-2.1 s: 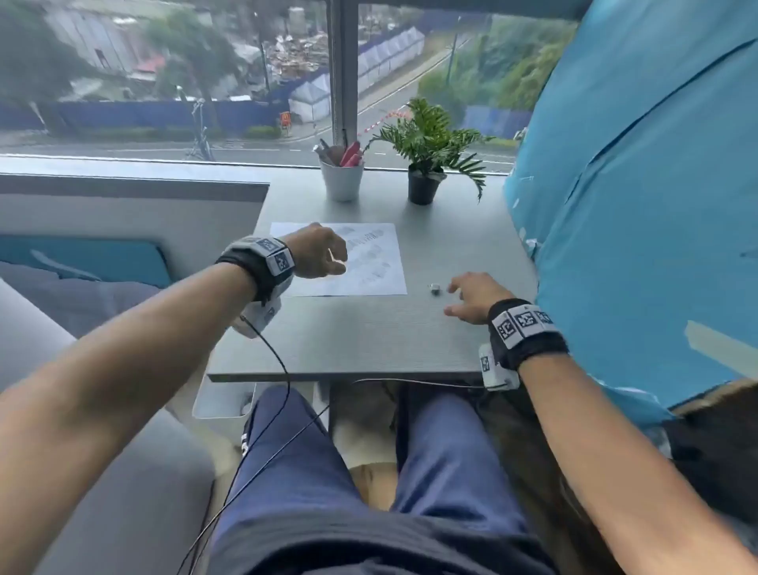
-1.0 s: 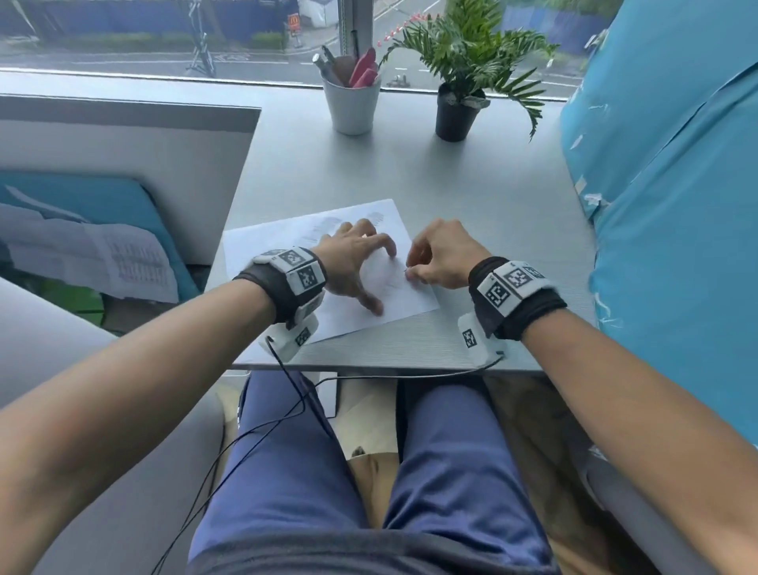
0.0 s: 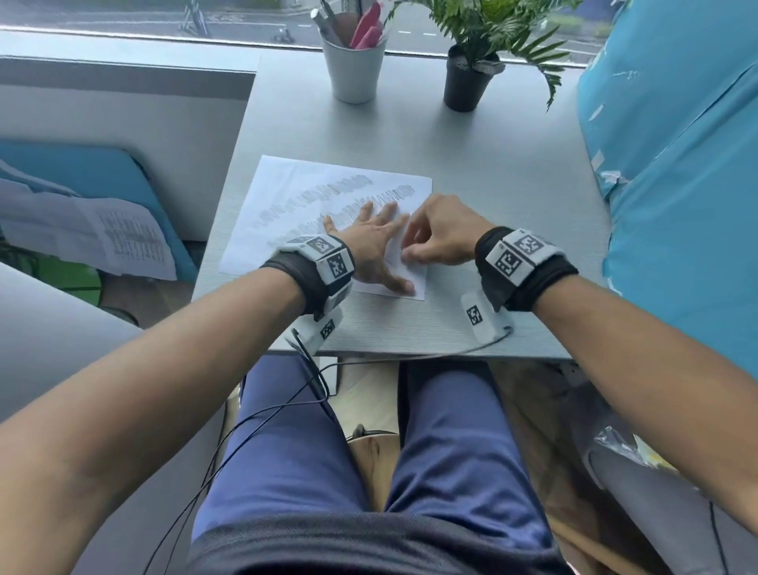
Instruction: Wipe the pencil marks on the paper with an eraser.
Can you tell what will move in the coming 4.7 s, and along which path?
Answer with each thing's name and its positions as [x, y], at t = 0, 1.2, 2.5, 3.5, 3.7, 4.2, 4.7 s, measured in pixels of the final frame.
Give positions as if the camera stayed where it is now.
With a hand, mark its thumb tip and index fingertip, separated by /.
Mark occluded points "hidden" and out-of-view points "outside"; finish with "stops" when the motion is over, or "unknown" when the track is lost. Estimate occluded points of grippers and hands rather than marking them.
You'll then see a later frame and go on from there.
left hand: [416, 294]/[406, 212] [407, 312]/[411, 216] [406, 313]/[410, 218] [407, 313]/[409, 211] stops
right hand: [409, 254]/[407, 252] [419, 236]/[417, 234] [412, 239]/[412, 237] [404, 247]/[403, 246] [395, 272]/[393, 274] [390, 266]/[391, 269] [389, 265]/[391, 271]

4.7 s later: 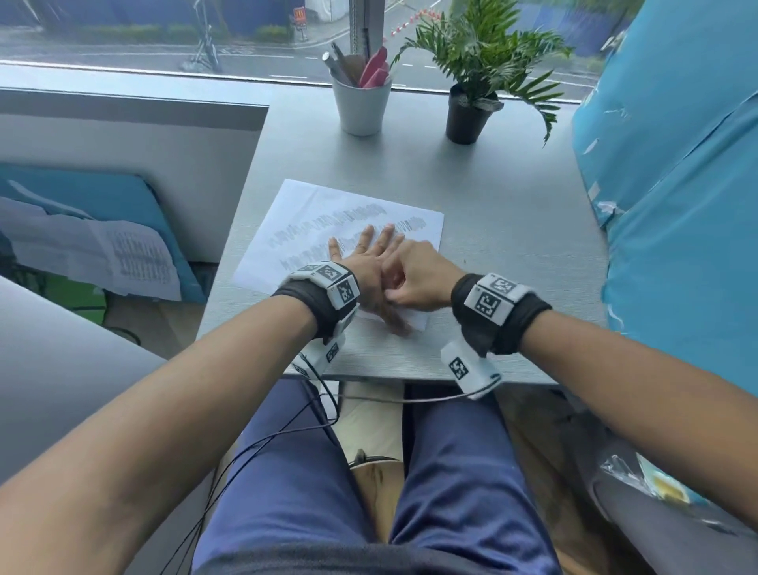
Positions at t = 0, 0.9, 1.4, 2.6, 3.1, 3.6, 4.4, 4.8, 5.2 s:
white paper sheet with pencil marks: [345, 250] [343, 259] [346, 264] [350, 263] [350, 263] [351, 264] [357, 270] stops
small white eraser: hidden hidden hidden [422, 264] [424, 270] [408, 276] [421, 265] hidden hidden
left hand: [411, 332]/[402, 235] [378, 323]/[402, 253] [390, 327]/[403, 247] [400, 328]/[406, 243] [396, 333]/[406, 243] [396, 334]/[406, 244] [367, 327]/[400, 243] [369, 336]/[398, 243] [367, 335]/[397, 242]
right hand: [394, 291]/[396, 296] [393, 295]/[397, 294] [394, 291]/[393, 291] [423, 271]/[424, 270] [425, 274]/[425, 273] [407, 280]/[410, 277] [423, 264]/[423, 265] [404, 290]/[404, 291] [400, 283]/[399, 282]

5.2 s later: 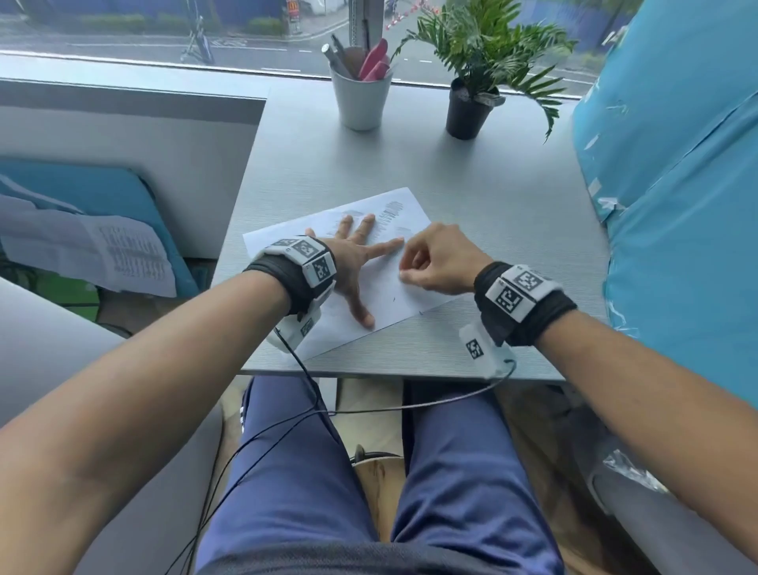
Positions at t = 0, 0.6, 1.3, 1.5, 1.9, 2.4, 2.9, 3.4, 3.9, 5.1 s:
left hand: [370, 332]/[399, 238] [361, 342]/[393, 251] [360, 344]/[393, 248] [361, 345]/[392, 246] [362, 345]/[388, 240] [361, 343]/[386, 238] [360, 348]/[387, 242] [355, 348]/[384, 240] stops
right hand: [403, 279]/[402, 278] [372, 307]/[369, 309] [396, 274]/[397, 273] [382, 307]/[379, 313] [378, 316]/[376, 320] [395, 257]/[396, 258] [373, 310]/[373, 314] [392, 260]/[395, 262] [375, 291]/[373, 294] [394, 260]/[392, 260]

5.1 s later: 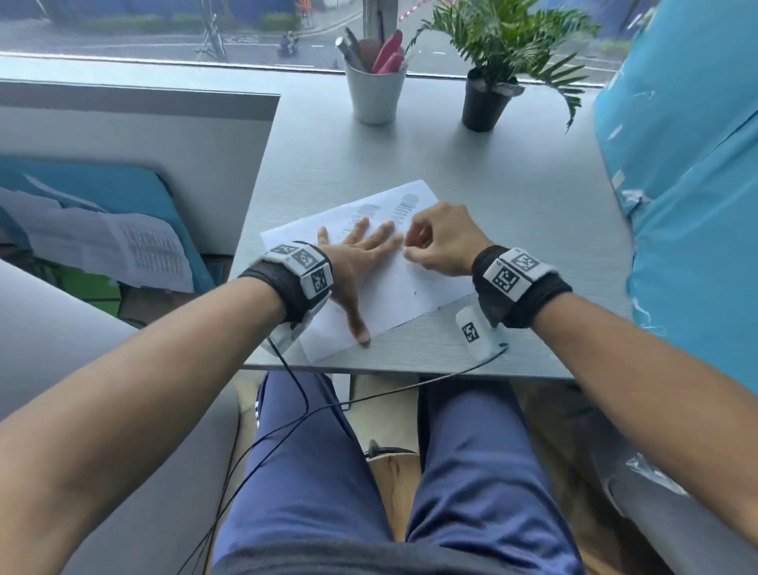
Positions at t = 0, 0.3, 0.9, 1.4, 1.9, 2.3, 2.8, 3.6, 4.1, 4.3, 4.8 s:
small white eraser: [405, 250] [423, 267] hidden hidden hidden [428, 225] hidden hidden hidden hidden hidden
left hand: [368, 346]/[398, 237] [398, 315]/[408, 251] [401, 316]/[409, 223] [397, 323]/[414, 224] [394, 324]/[418, 223] [392, 325]/[419, 224] [399, 324]/[425, 222] [397, 324]/[425, 219] stops
right hand: [409, 257]/[407, 256] [430, 266]/[425, 267] [413, 243]/[414, 245] [400, 281]/[397, 286] [423, 240]/[425, 240] [433, 228]/[434, 229] [414, 282]/[415, 289] [424, 256]/[427, 258] [428, 250]/[430, 251] [430, 252]/[433, 254] [427, 260]/[427, 262]

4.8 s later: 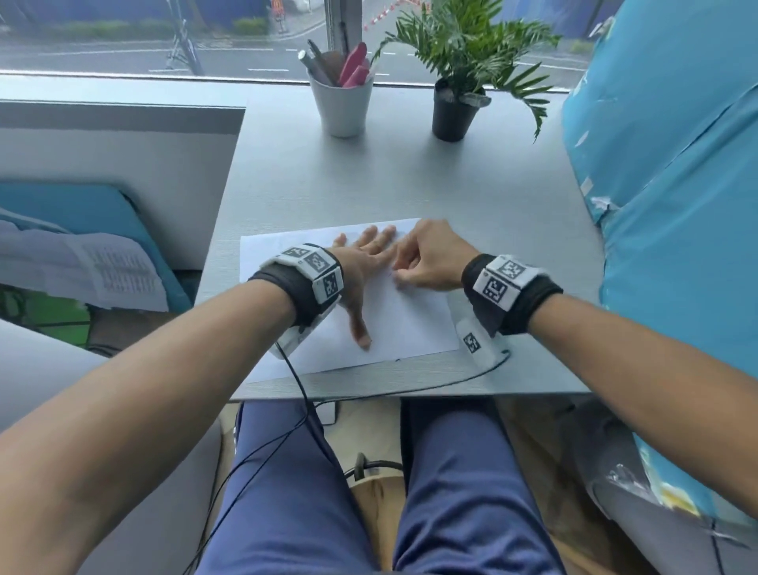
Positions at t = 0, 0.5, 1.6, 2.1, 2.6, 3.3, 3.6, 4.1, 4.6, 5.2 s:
white paper sheet with pencil marks: [342, 298] [342, 297] [336, 293] [339, 294] [338, 292] [340, 282] [358, 267] [366, 254] [374, 264] [376, 265]
small white eraser: hidden hidden hidden hidden [413, 249] [415, 272] [427, 272] [407, 298] [387, 276] [379, 276]
left hand: [367, 347]/[399, 236] [362, 349]/[400, 240] [351, 350]/[399, 241] [349, 349]/[399, 240] [352, 347]/[401, 240] [344, 335]/[402, 238] [317, 299]/[358, 218] [391, 315]/[366, 249] [366, 351]/[371, 251] [353, 371]/[368, 252]
right hand: [400, 277]/[401, 280] [398, 289]/[399, 290] [410, 256]/[415, 255] [402, 304]/[404, 305] [419, 254]/[421, 250] [419, 276]/[419, 275] [429, 276]/[430, 272] [409, 299]/[412, 294] [390, 279]/[389, 275] [383, 278]/[381, 277]

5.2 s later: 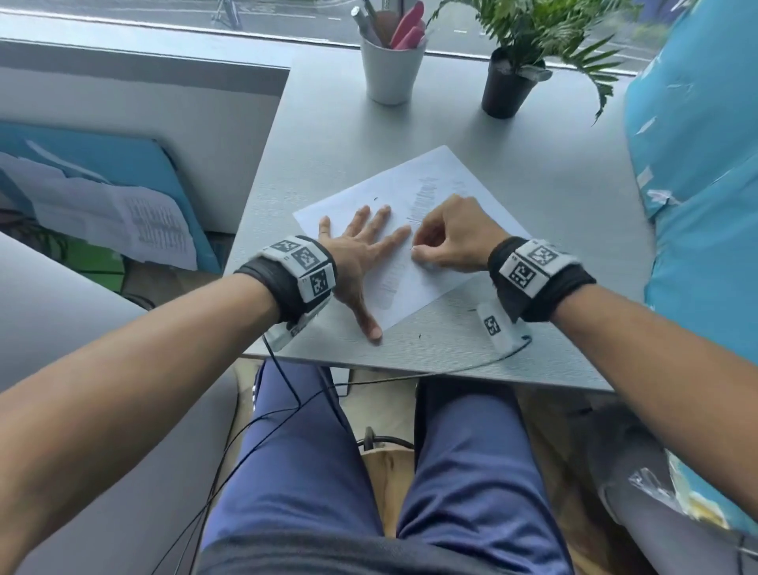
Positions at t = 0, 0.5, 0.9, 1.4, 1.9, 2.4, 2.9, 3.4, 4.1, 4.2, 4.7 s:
left hand: [378, 342]/[404, 225] [377, 344]/[406, 226] [377, 344]/[406, 227] [376, 346]/[405, 227] [373, 350]/[407, 229] [373, 351]/[403, 228] [372, 353]/[408, 228] [370, 355]/[405, 230] [369, 353]/[404, 226] [369, 352]/[406, 227] [376, 331]/[380, 230]
right hand: [417, 252]/[415, 251] [400, 306]/[397, 312] [389, 320]/[387, 323] [414, 251]/[414, 251] [384, 326]/[384, 329] [414, 250]/[410, 252] [379, 326]/[380, 330] [405, 255]/[403, 256] [397, 265]/[395, 268] [373, 316]/[375, 322] [407, 249]/[410, 248]

